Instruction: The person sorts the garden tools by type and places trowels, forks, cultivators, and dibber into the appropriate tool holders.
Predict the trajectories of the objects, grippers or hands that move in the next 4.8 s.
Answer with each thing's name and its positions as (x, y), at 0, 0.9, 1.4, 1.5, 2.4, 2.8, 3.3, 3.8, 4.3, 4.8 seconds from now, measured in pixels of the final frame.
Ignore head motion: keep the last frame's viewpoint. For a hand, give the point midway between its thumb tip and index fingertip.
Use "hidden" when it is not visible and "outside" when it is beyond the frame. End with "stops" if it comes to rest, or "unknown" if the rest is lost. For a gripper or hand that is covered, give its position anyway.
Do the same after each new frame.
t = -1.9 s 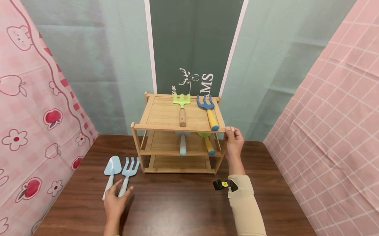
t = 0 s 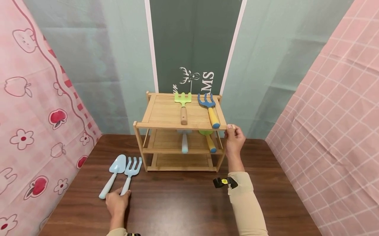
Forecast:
light blue garden fork: (130, 175) (125, 175) (123, 173) (122, 172) (115, 160) (113, 153) (116, 143) (124, 134) (134, 127) (143, 119)
left hand: (126, 192) (120, 188) (117, 187) (116, 187) (108, 175) (107, 170) (112, 163) (120, 153) (127, 143) (136, 131)

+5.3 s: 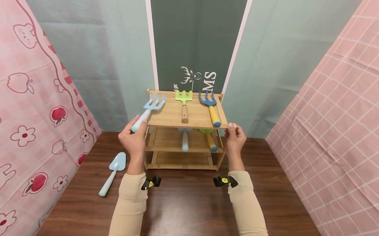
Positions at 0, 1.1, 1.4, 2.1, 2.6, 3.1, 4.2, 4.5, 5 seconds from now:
light blue garden fork: (149, 111) (156, 104) stops
left hand: (143, 118) (155, 113) (156, 116) (154, 119) (148, 132) (150, 150) (141, 170) (138, 173) (129, 177)

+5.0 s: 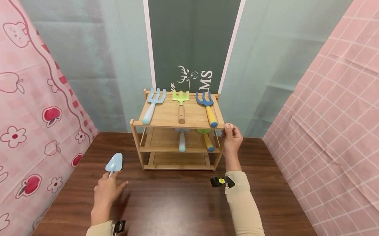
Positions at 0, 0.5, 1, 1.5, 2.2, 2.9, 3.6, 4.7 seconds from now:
light blue garden trowel: (111, 172) (111, 172) (111, 172) (110, 174) (109, 175) (109, 174) (106, 174) (109, 179)
left hand: (125, 179) (116, 181) (108, 185) (104, 190) (103, 193) (103, 190) (103, 188) (108, 196)

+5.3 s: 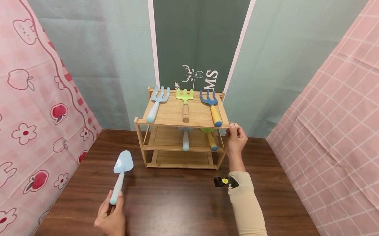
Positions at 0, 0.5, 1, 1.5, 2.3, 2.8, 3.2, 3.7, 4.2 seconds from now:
light blue garden trowel: (122, 174) (127, 173) (134, 172) (145, 167) (150, 152) (155, 143) (158, 138) (159, 135) (160, 134)
left hand: (115, 196) (120, 197) (126, 197) (137, 193) (144, 170) (151, 158) (156, 151) (158, 143) (159, 143)

